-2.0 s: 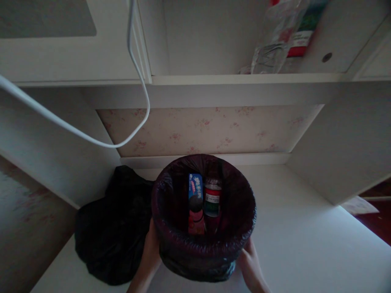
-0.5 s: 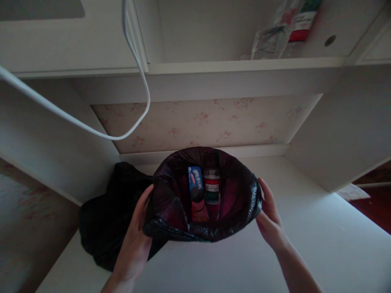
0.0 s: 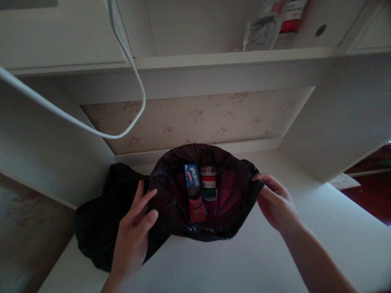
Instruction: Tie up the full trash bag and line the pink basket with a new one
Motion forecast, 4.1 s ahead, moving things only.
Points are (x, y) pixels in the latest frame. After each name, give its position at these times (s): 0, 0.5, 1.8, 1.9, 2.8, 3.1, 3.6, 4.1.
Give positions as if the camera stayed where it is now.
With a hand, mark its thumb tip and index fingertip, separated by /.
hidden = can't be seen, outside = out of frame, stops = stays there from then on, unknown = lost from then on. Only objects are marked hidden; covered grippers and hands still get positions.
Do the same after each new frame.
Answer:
black trash bag with rubbish inside: (203, 194) (203, 193) (198, 182) (196, 179) (197, 177) (199, 179) (200, 175) (203, 175)
left hand: (156, 208)/(155, 193) (165, 225)/(154, 204) (158, 170)/(155, 163) unknown
right hand: (256, 182)/(253, 180) (242, 150)/(239, 153) (224, 145)/(224, 143) (226, 141)/(225, 138) (241, 134)/(239, 132) (264, 158)/(255, 139) (288, 138)/(292, 135) (254, 157)/(245, 149)

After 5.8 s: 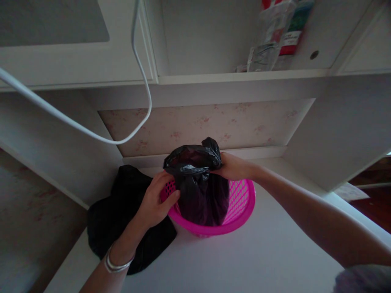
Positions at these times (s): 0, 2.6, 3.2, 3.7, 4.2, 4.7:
black trash bag with rubbish inside: (200, 187) (193, 217) (197, 210) (202, 212) (200, 214) (198, 227)
left hand: (178, 190)/(178, 180) (128, 171)/(124, 170) (112, 167)/(106, 162) (106, 173)/(115, 162) (122, 175)/(124, 164) (161, 190)/(167, 177)

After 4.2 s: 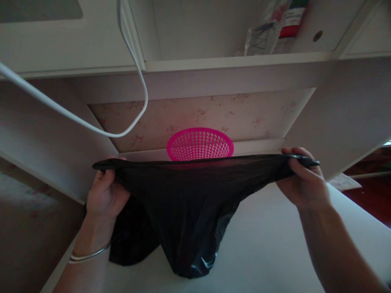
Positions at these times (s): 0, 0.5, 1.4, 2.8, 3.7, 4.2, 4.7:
black trash bag with rubbish inside: (192, 208) (191, 221) (194, 240) (201, 240) (200, 241) (203, 244) (205, 241)
left hand: (110, 171)/(113, 159) (153, 185)/(160, 172) (201, 199)/(190, 194) (211, 217)/(215, 241) (200, 207)/(203, 202) (204, 230)/(220, 218) (202, 223)/(214, 217)
right hand: (288, 160)/(293, 149) (253, 180)/(245, 171) (207, 211)/(202, 199) (221, 181)/(219, 190) (205, 216)/(209, 217) (215, 215)/(211, 207) (216, 211)/(210, 204)

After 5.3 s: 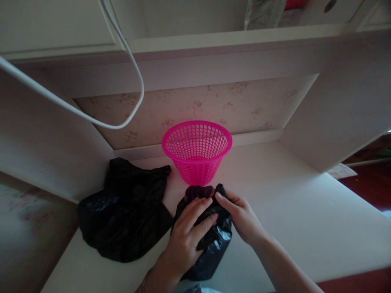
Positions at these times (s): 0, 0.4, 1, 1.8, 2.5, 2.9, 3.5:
black trash bag with rubbish inside: (208, 236) (206, 233) (204, 230) (207, 223) (198, 233) (200, 239) (249, 208)
left hand: (208, 228)/(218, 216) (199, 228)/(219, 221) (205, 228)/(218, 219) (208, 243)/(211, 240) (205, 195)/(210, 195) (211, 196)/(215, 201) (196, 206)/(204, 201)
right hand: (215, 194)/(209, 201) (218, 174)/(217, 180) (217, 189)/(209, 194) (210, 180)/(213, 188) (202, 225)/(198, 206) (190, 217)/(192, 210) (247, 184)/(243, 186)

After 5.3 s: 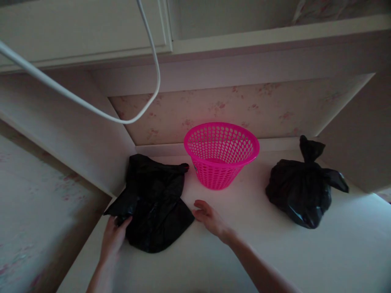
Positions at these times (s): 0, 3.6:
empty black trash bag: (152, 203) (166, 228)
right hand: (192, 210)/(193, 204) (190, 188)/(189, 183)

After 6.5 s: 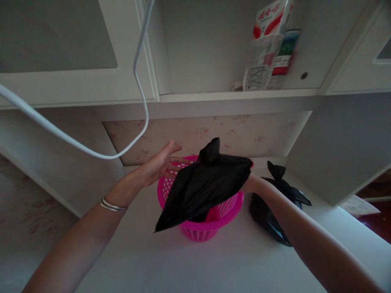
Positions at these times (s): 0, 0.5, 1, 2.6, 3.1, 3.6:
empty black trash bag: hidden (214, 193) (211, 198) (199, 198) (199, 199) (203, 219)
left hand: (177, 142)/(183, 149) (183, 176)/(188, 166) (169, 193)/(165, 168) (156, 184)/(152, 178) (163, 176)/(161, 177) (162, 178)/(159, 175)

